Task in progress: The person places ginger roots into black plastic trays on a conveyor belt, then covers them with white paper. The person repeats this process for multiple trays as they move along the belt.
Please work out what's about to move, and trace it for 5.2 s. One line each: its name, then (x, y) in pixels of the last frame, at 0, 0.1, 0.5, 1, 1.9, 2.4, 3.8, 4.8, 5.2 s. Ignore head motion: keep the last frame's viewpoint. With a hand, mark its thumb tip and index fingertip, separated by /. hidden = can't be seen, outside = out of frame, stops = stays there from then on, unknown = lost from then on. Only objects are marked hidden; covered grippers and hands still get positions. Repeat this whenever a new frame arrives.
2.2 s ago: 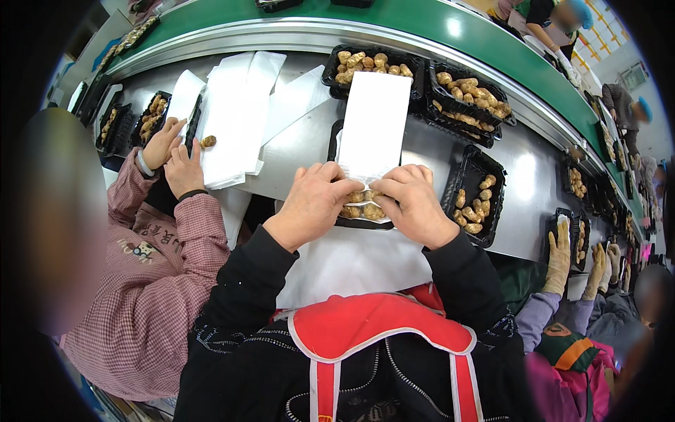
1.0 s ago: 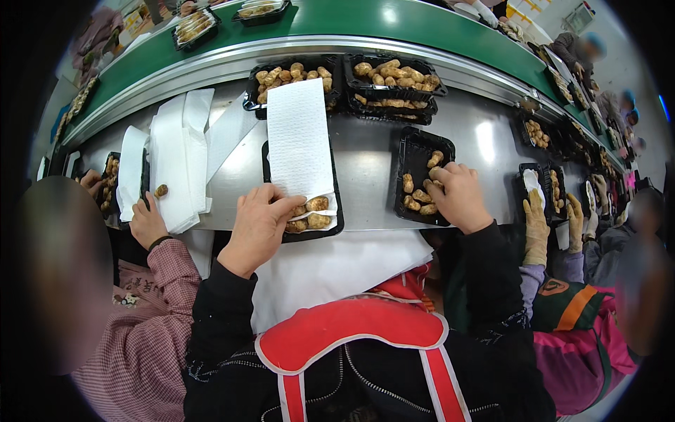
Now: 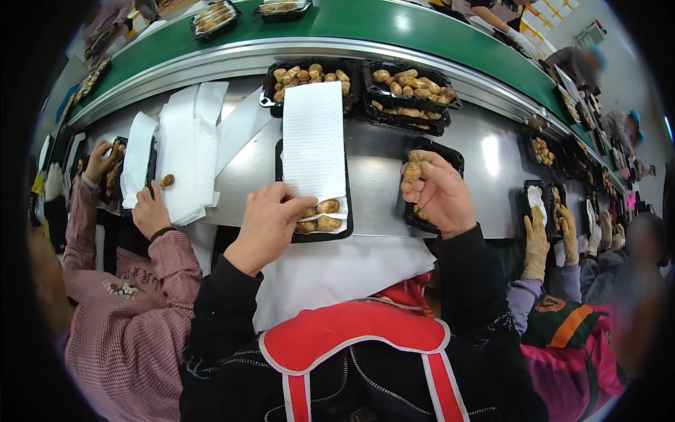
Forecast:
ginger root piece: (412, 171) (399, 165) (303, 181) (302, 192) stops
ginger root piece: (417, 193) (417, 193) (417, 193) (417, 193) (417, 193) (418, 191) (324, 190) (317, 190) (317, 190)
left hand: (294, 213)/(310, 203) (296, 213)/(311, 203) (294, 215)/(307, 204) (295, 212)/(295, 192) (296, 212)/(301, 193) (294, 211)/(300, 194) (295, 197)/(298, 190) (293, 193)/(303, 177) (292, 194)/(303, 178)
right hand: (426, 164)/(413, 154) (409, 165)/(397, 154) (308, 189)/(306, 181) (313, 195)/(305, 187) (342, 181)/(337, 173) (419, 193)/(415, 184) (338, 191)/(336, 183) (329, 188)/(328, 175) (335, 166)/(338, 160)

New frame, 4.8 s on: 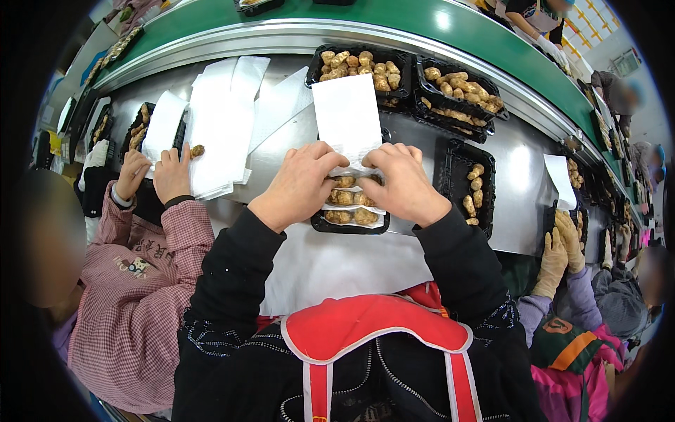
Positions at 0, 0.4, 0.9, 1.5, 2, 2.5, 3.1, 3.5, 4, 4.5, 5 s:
white paper liner: (349, 137) (350, 143) (344, 147) (350, 148) (347, 146) (348, 149) (348, 149) (347, 149) (355, 152) stops
right hand: (368, 180)/(368, 167) (375, 158)/(378, 152) (375, 160)/(376, 138) (386, 167)/(386, 135) (373, 173)/(366, 164) (368, 182)/(370, 175) (371, 185)/(369, 177) (369, 187)/(365, 181) (368, 191)/(366, 182) (376, 190)/(373, 182) (377, 175)/(374, 162)

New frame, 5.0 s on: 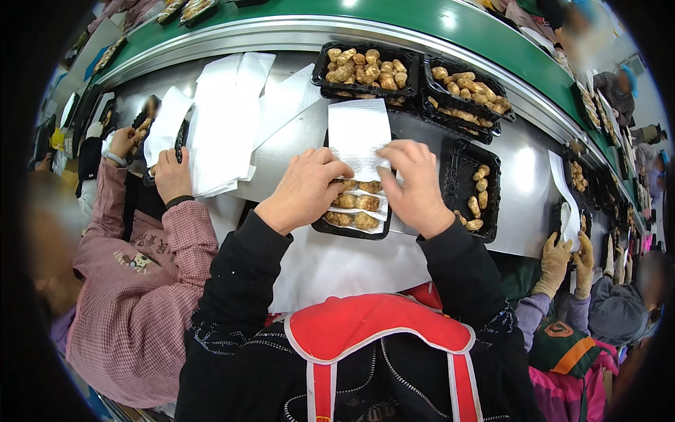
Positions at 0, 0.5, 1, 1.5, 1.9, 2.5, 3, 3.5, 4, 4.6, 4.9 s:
ginger root piece: (474, 207) (473, 203) (472, 200) (378, 152) (346, 161) (347, 167) (349, 168) stops
ginger root piece: (481, 172) (481, 172) (481, 172) (481, 172) (481, 172) (481, 172) (481, 172) (479, 173) (479, 162) (374, 170) (374, 170)
right hand: (382, 173)/(380, 161) (446, 171)/(446, 165) (471, 203)/(475, 192) (384, 153)/(382, 140) (351, 169)/(357, 162) (359, 172)/(352, 163) (360, 174)/(355, 164) (483, 176)/(480, 171) (471, 157)/(472, 154) (378, 173)/(377, 168) (377, 172)/(376, 169)

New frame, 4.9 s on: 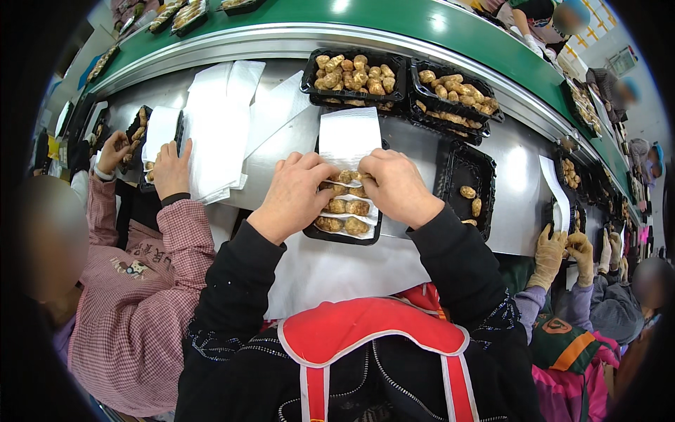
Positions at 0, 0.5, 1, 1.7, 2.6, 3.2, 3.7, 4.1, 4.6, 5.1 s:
left hand: (328, 192)/(333, 175) (328, 192)/(333, 175) (328, 186)/(333, 175) (331, 177)/(343, 162) (331, 177)/(345, 165) (332, 181)/(346, 171) (331, 180)/(348, 172) (330, 182)/(347, 172) (332, 183)/(342, 174) (325, 183)/(337, 173)
right hand: (368, 177)/(367, 174) (376, 167)/(374, 160) (366, 181)/(363, 178) (365, 178)/(361, 167) (365, 182)/(363, 175) (378, 149)/(379, 132) (395, 151)/(391, 136) (373, 171)/(370, 160) (365, 188)/(363, 185) (362, 185)/(359, 181)

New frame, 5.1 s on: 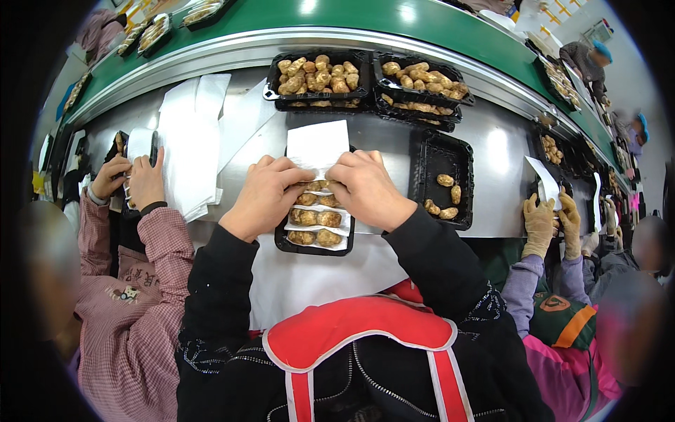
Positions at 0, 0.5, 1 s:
right hand: (335, 186)/(331, 182) (452, 188)/(449, 183) (454, 211)/(449, 209)

